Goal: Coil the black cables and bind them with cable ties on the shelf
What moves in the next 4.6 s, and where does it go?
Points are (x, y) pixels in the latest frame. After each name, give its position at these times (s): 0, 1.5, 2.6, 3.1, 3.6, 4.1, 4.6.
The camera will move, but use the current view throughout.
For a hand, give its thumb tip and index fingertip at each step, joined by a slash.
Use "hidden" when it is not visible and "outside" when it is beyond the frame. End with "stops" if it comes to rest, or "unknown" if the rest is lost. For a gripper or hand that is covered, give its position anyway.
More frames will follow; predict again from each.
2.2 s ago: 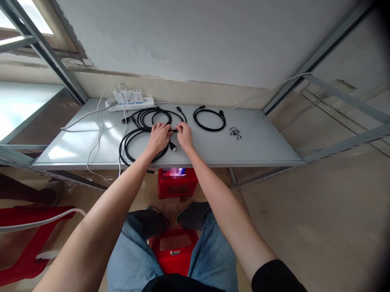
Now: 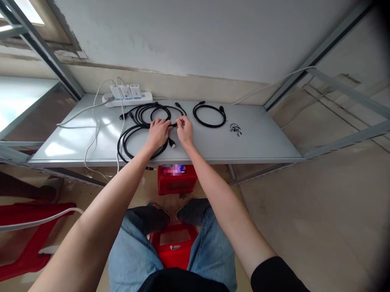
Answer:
small black cable tie: (177, 122) (179, 122) (182, 120) (183, 119) (183, 119) (184, 119) (178, 125)
right hand: (176, 115)/(177, 122) (186, 113)/(182, 117) (183, 114)/(180, 119) (185, 113)/(182, 115) (183, 114)/(183, 114) (184, 114)/(183, 113) (180, 114)/(180, 111)

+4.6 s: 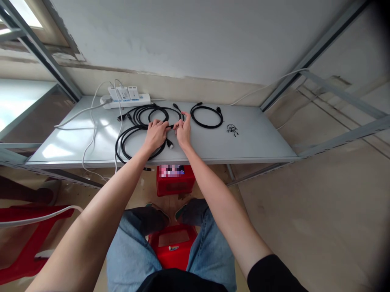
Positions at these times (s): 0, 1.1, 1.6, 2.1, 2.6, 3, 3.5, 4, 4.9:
coiled black cable: (165, 118) (165, 117) (166, 116) (167, 118) (167, 120) (170, 117) (170, 113) (169, 111) (178, 105)
small black cable tie: (175, 126) (238, 130) (245, 126) (241, 133) (238, 132) (238, 133) (239, 132) (240, 131) hidden
left hand: (168, 128)/(170, 130) (169, 128)/(169, 130) (166, 126)/(167, 129) (172, 131)/(168, 137) (171, 131)/(167, 136) (171, 129)/(168, 132) (171, 124)/(169, 128) (170, 119)/(166, 125) (178, 110)/(175, 118)
right hand: (178, 114)/(178, 112) (245, 121)/(247, 114) (248, 123)/(253, 118) (241, 132)/(247, 123) (240, 133)/(242, 127) (241, 133)/(241, 128) (241, 133)/(241, 129) (241, 133)/(244, 128) (205, 130)/(206, 126)

